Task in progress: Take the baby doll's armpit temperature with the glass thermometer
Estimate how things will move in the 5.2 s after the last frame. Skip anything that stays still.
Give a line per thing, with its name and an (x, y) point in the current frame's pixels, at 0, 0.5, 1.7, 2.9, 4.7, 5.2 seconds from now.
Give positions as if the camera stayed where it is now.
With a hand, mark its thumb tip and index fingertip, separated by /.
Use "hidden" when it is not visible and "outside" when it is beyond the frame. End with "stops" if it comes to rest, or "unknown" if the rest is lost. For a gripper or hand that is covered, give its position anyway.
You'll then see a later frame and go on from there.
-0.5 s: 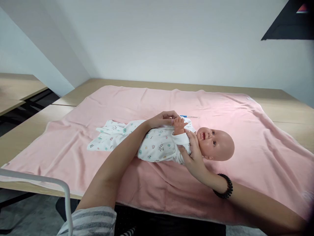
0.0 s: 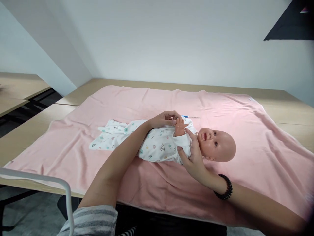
baby doll in white patterned onesie: (163, 143) (166, 139) (165, 144) (165, 144) (161, 148) (141, 140)
left hand: (177, 123)/(181, 121) (174, 111)/(169, 101) (180, 124)/(170, 128) (180, 125)/(173, 131) (165, 128)/(164, 125) (147, 108)/(152, 98)
right hand: (180, 147)/(186, 130) (174, 171)/(174, 153) (169, 162)/(165, 142) (170, 163)/(163, 147) unknown

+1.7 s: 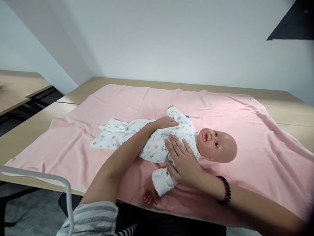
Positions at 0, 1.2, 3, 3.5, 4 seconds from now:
baby doll in white patterned onesie: (166, 141) (166, 141) (162, 147) (144, 138) (162, 129)
left hand: (181, 124)/(171, 128) (181, 125)/(174, 130) (167, 127)/(165, 125) (149, 107)/(153, 96) (145, 94)/(152, 91)

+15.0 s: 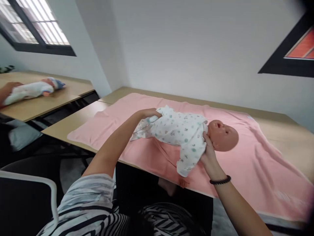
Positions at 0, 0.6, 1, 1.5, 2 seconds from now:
baby doll in white patterned onesie: (178, 129) (183, 130) (181, 128) (174, 135) (177, 137)
left hand: (163, 119)/(164, 118) (165, 134)/(167, 120) (158, 127)/(163, 118) (151, 138)/(158, 124) (189, 125)/(183, 125)

